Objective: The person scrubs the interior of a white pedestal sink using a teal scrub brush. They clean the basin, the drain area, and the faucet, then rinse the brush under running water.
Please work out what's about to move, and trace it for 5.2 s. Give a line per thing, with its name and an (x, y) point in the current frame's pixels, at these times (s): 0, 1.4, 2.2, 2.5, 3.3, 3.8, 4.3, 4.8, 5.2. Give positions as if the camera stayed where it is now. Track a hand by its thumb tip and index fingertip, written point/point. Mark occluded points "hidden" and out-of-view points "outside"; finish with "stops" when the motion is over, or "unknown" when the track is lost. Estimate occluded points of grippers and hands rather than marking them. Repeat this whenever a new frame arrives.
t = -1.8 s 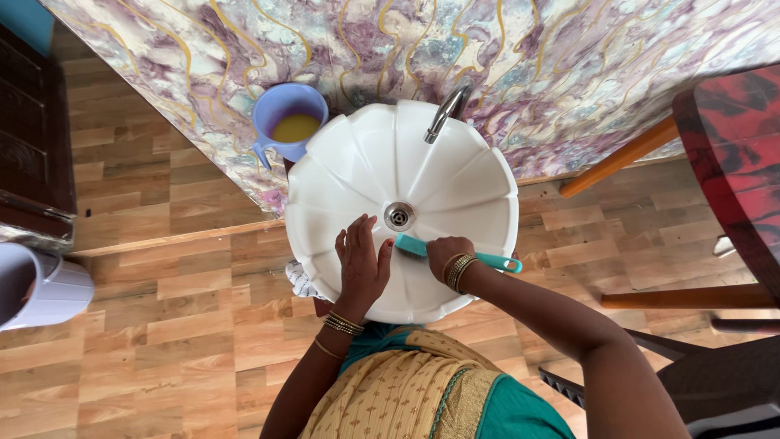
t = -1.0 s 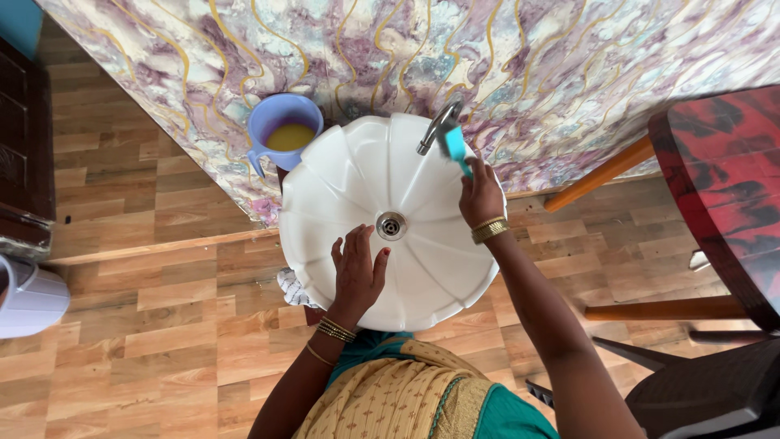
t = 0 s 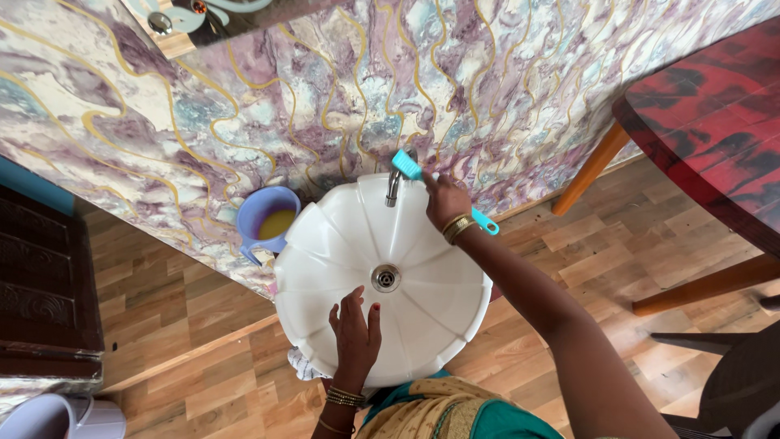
teal scrub brush: (445, 193) (430, 199) (415, 218) (417, 214) (416, 212) (416, 213) (437, 206) (445, 200) (421, 185)
left hand: (376, 307)/(363, 288) (375, 308)/(364, 292) (378, 311)/(367, 294) (378, 312)/(367, 294) (377, 310)/(366, 293) (376, 311)/(365, 294) (377, 312)/(366, 296) (381, 318)/(371, 300) (387, 322)/(379, 302)
right hand: (434, 195)/(423, 176) (418, 186)/(414, 185) (408, 199)/(403, 195) (412, 192)/(408, 192) (410, 193)/(406, 193) (409, 195)/(406, 193) (425, 195)/(426, 180) (428, 200)/(412, 181) (397, 194)/(405, 191)

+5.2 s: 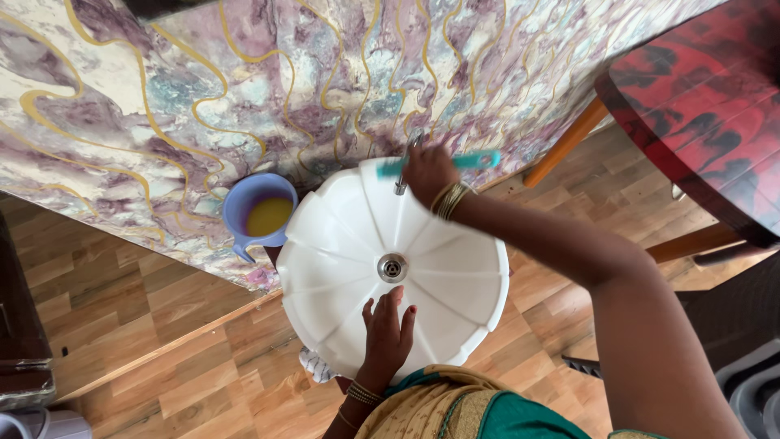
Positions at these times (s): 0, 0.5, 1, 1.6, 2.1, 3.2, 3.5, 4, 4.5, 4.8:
teal scrub brush: (439, 165) (455, 113) (451, 189) (425, 197) (419, 185) (426, 184) (443, 188) (452, 205) (454, 178) (465, 167)
right hand: (414, 174)/(421, 171) (435, 134)/(438, 131) (436, 182)/(430, 167) (413, 181)/(409, 173) (416, 165)/(411, 167) (421, 166)/(416, 162) (436, 189)/(434, 168) (447, 208)/(429, 183) (443, 182)/(423, 161) (456, 172)/(440, 148)

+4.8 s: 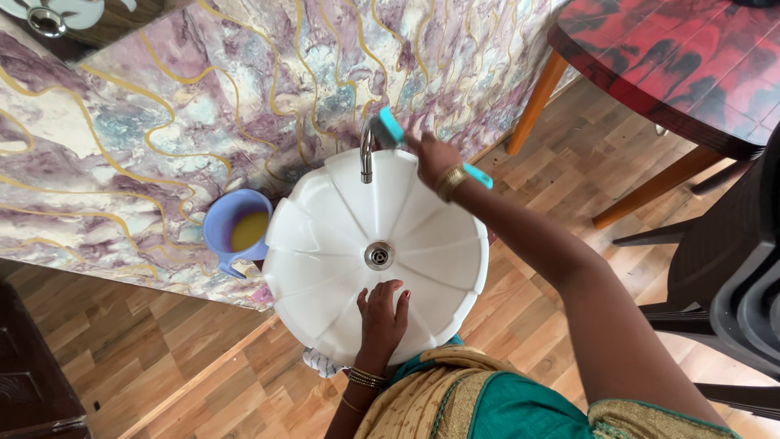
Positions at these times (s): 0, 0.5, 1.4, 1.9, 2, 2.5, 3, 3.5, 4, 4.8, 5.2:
teal scrub brush: (433, 149) (450, 246) (439, 247) (431, 271) (420, 270) (424, 273) (420, 291) (423, 285) (414, 294) (382, 310) (387, 290)
left hand: (406, 294)/(400, 284) (407, 294)/(402, 286) (405, 295)/(400, 287) (397, 295)/(392, 290) (396, 296)/(391, 290) (390, 292)/(386, 288) (376, 288)/(367, 277) (364, 287)/(355, 273) (351, 292)/(346, 271) (347, 300)/(344, 274) (349, 301)/(348, 275)
right hand: (425, 155)/(405, 135) (450, 248)/(430, 231) (434, 245)/(420, 225) (427, 277)/(422, 253) (423, 274)/(415, 255) (425, 278)/(419, 262) (418, 297)/(409, 281) (423, 290)/(418, 281) (404, 300)/(389, 285) (382, 312)/(364, 298) (382, 300)/(362, 280)

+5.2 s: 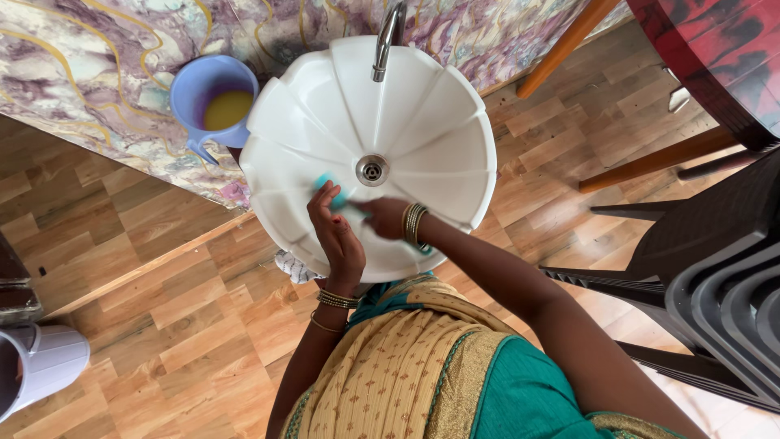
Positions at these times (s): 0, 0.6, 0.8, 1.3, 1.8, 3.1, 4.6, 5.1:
teal scrub brush: (373, 216) (339, 192) (358, 190) (329, 175) (340, 156) (402, 195) (415, 175) (416, 183)
left hand: (336, 216)/(338, 188) (339, 219)/(341, 190) (336, 219)/(338, 192) (334, 219)/(336, 192) (334, 218)/(338, 193) (349, 221)/(352, 196) (340, 218)/(344, 199) (337, 218)/(343, 200)
right hand: (366, 224)/(348, 200) (350, 205)/(323, 173) (367, 202)/(346, 167) (347, 193)/(311, 156) (347, 173)/(330, 138) (396, 200)/(390, 163) (415, 181)/(408, 147) (415, 193)/(408, 153)

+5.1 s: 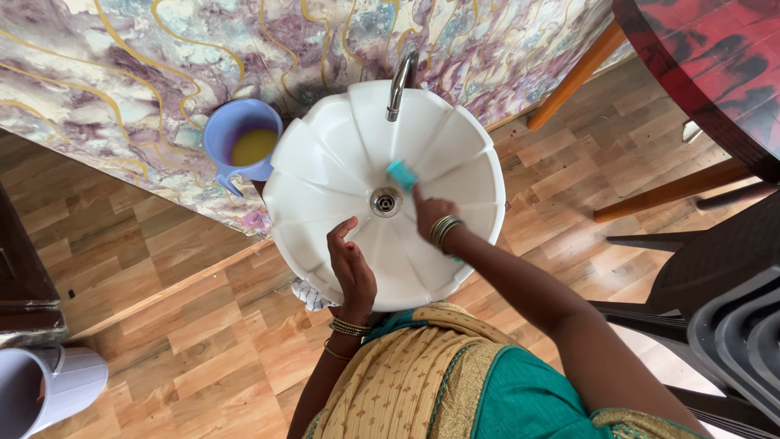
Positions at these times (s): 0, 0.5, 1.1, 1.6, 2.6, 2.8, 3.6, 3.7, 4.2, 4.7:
teal scrub brush: (427, 209) (439, 212) (433, 231) (465, 246) (453, 274) (421, 242) (405, 265) (398, 274) (364, 257) (357, 249)
right hand: (425, 218)/(418, 180) (436, 220)/(434, 185) (432, 238)/(427, 202) (461, 250)/(457, 224) (440, 274)/(425, 253) (419, 246)/(409, 230) (397, 277)/(379, 253) (393, 283)/(370, 259) (367, 267)/(358, 254) (359, 268)/(356, 256)

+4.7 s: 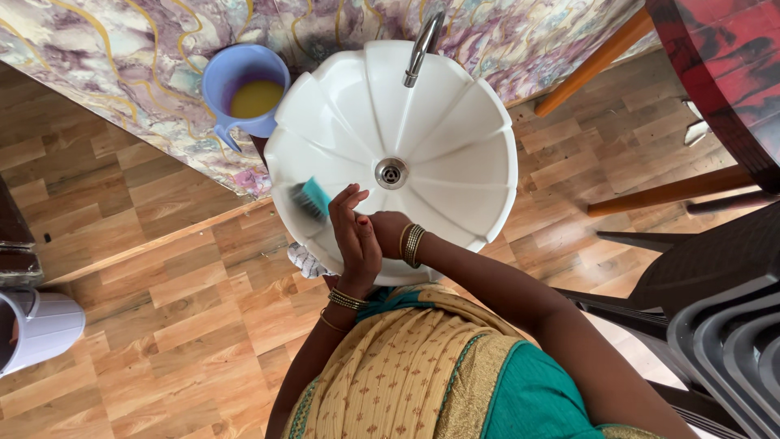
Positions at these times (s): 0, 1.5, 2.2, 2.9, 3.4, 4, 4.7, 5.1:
teal scrub brush: (358, 223) (384, 180) (375, 171) (415, 200) (403, 184) (427, 199) (456, 139) (439, 195)
left hand: (361, 215)/(365, 191) (362, 217)/(366, 195) (355, 217)/(359, 194) (378, 215)/(376, 197) (381, 212)/(382, 199) stops
right hand: (360, 243)/(357, 230) (386, 187)/(364, 155) (383, 186)/(365, 149) (414, 200)/(402, 166) (410, 197)/(396, 157) (427, 207)/(409, 176) (457, 158)/(447, 119) (433, 199)/(423, 167)

